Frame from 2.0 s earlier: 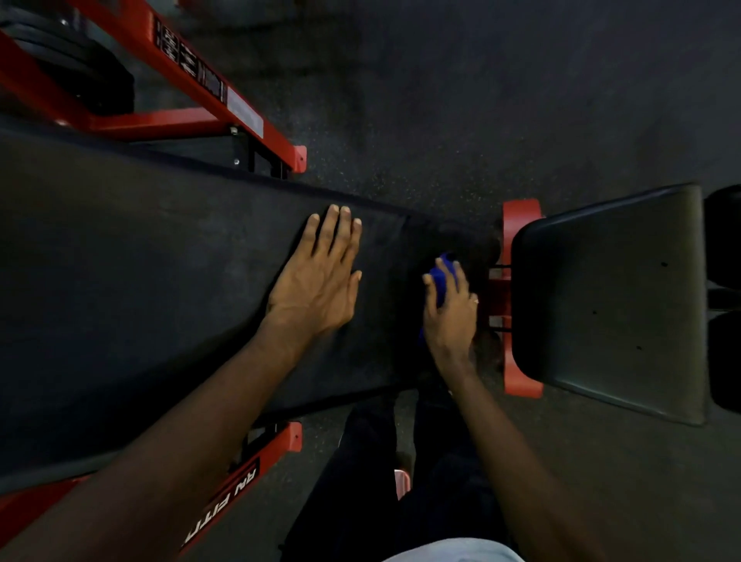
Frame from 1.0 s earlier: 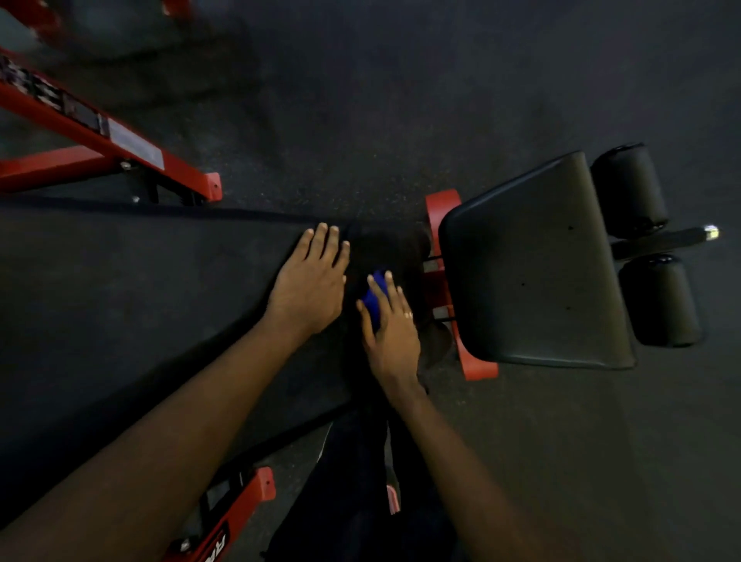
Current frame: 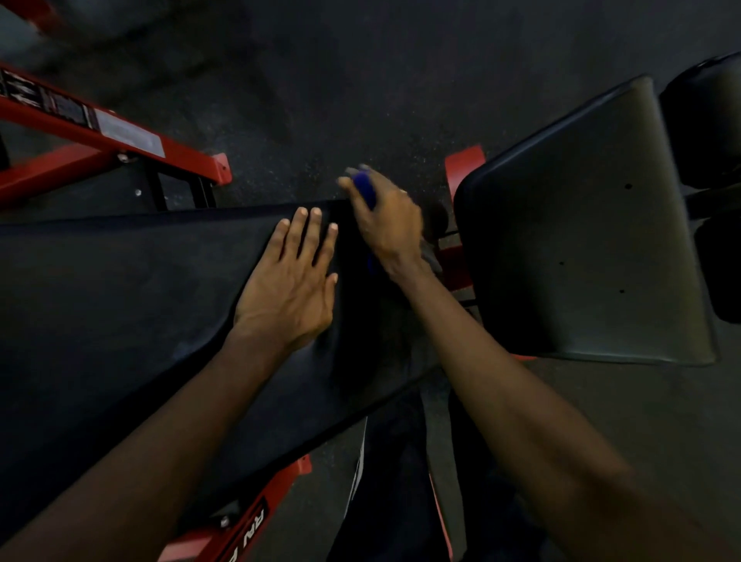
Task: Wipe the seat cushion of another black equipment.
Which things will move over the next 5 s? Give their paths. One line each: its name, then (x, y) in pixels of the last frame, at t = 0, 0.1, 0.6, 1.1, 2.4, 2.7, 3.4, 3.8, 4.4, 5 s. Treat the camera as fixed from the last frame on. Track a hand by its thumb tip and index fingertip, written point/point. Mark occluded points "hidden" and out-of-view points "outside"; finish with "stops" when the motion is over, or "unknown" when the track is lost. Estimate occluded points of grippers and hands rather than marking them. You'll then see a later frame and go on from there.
blue and dark grey towel: (370, 203) (325, 205) (401, 289) (433, 258) (430, 216) (421, 274) (578, 207) (598, 170) (580, 142) (570, 228)
left hand: (332, 267)/(326, 217) (334, 270)/(326, 221) (337, 269)/(330, 215) (333, 273)/(324, 220) (395, 245)/(377, 196) (395, 245)/(378, 195) (478, 266)/(483, 218) (503, 301)/(524, 246) (518, 296)/(522, 250) (521, 314)/(530, 260)
right hand: (344, 182)/(356, 169) (304, 198)/(311, 177) (384, 280)/(390, 261) (425, 246)/(436, 244) (421, 197)/(429, 196) (406, 254)/(416, 240) (545, 225)/(571, 176) (578, 186)/(600, 131) (559, 171)/(573, 119) (562, 265)/(560, 213)

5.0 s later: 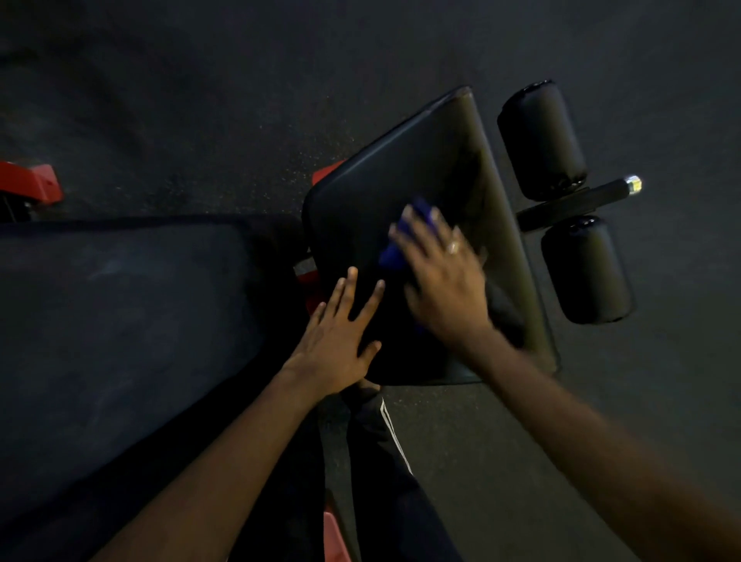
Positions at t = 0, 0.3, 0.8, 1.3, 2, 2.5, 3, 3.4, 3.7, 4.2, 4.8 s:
blue and dark grey towel: (415, 243) (457, 250) (347, 216) (495, 284) (383, 454) outside hidden (194, 379) (245, 395) (250, 320) (266, 277)
left hand: (379, 342)/(379, 280) (370, 341)/(381, 278) (408, 336)/(386, 284) (431, 327)/(385, 288) (360, 376)/(339, 349) unknown
right hand: (413, 284)/(403, 229) (468, 272)/(442, 213) (345, 252)/(324, 218) (482, 320)/(474, 274) (363, 481)/(359, 425) unknown

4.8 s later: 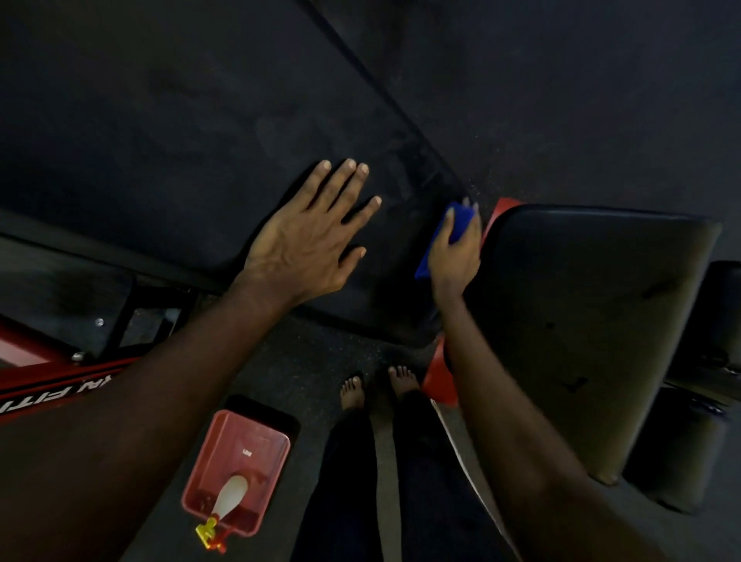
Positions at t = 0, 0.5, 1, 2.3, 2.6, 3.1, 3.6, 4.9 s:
blue and dark grey towel: (447, 238) (450, 240) (408, 253) (453, 176) (397, 245) (390, 232) (433, 235) (442, 161)
left hand: (368, 243)/(380, 184) (368, 242)/(381, 181) (369, 240)/(376, 171) (371, 240)/(372, 164) stops
right hand: (448, 213)/(466, 205) (459, 213)/(469, 221) (408, 234)/(430, 216) (458, 145)/(467, 147) (392, 229)/(414, 203) (383, 250)/(401, 206) (442, 206)/(456, 201) (430, 142)/(445, 125)

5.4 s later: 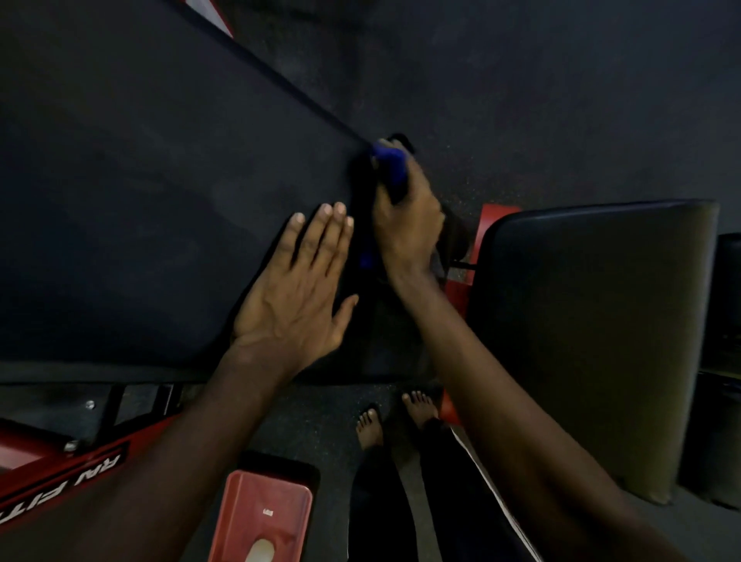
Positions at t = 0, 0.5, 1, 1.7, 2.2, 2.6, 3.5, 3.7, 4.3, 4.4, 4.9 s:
blue and dark grey towel: (390, 185) (422, 190) (408, 203) (424, 193) (435, 192) (408, 194) (452, 216) (371, 176) (360, 145) (402, 160) (438, 301)
right hand: (377, 178)/(389, 146) (412, 169)/(420, 161) (410, 162)/(441, 157) (411, 195)/(422, 165) (419, 192)/(427, 164) (390, 196)/(395, 165) (446, 213)/(454, 201) (368, 194)/(366, 157) (362, 165)/(359, 126) (387, 176)/(389, 140) (425, 297)/(437, 273)

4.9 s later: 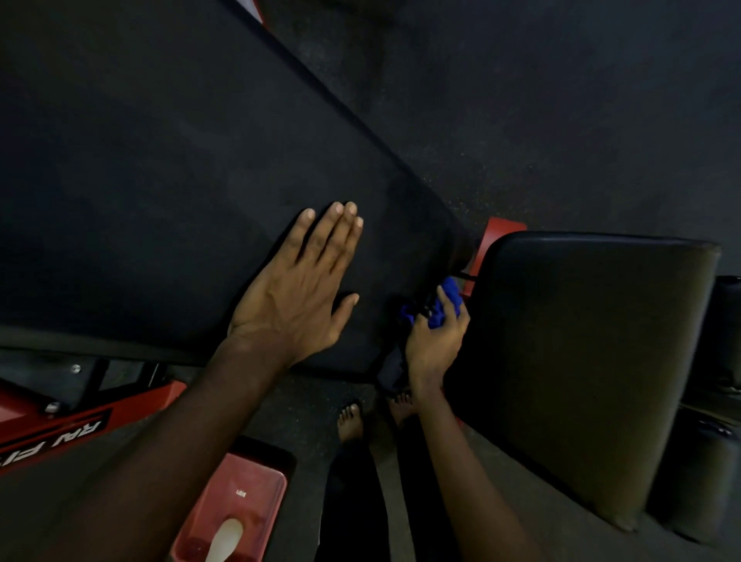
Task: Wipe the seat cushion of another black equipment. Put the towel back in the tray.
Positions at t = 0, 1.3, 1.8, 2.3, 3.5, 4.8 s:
blue and dark grey towel: (435, 311) (415, 350) (400, 316) (385, 219) (432, 332) outside
left hand: (364, 286)/(358, 206) (361, 352)/(361, 291) (354, 360)/(364, 310) (355, 392)/(366, 344) (356, 367)/(363, 316) (609, 394)/(591, 278)
right hand: (423, 305)/(438, 283) (396, 355)/(409, 327) (389, 311)/(391, 275) (377, 228)/(380, 185) (405, 352)/(416, 319) outside

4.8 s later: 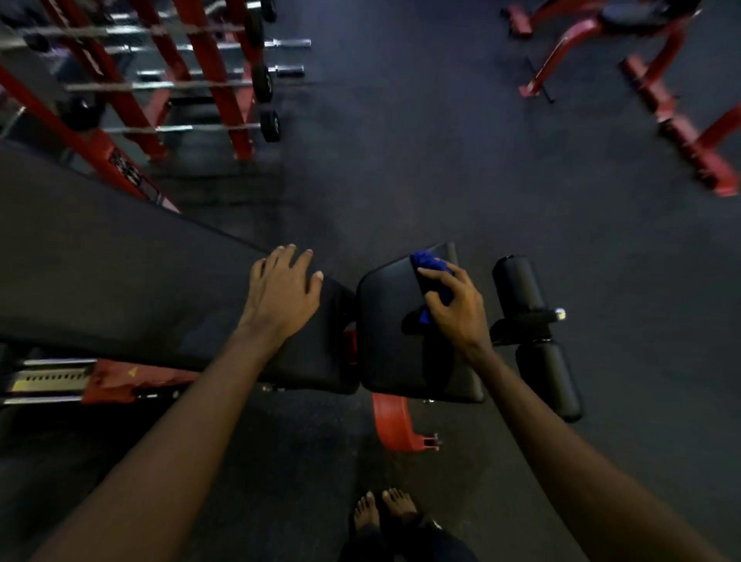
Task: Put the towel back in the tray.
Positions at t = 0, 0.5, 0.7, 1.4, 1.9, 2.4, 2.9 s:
blue and dark grey towel: (430, 284) (569, 175) (567, 161) (359, 154) (112, 542) outside outside
left hand: (317, 265)/(306, 240) (371, 132)/(359, 115) (376, 126)/(362, 108) (90, 241)/(57, 230) unknown
right hand: (434, 291)/(425, 266) (578, 174)/(568, 140) (574, 160)/(561, 127) (354, 153)/(324, 135) (100, 545)/outside unknown

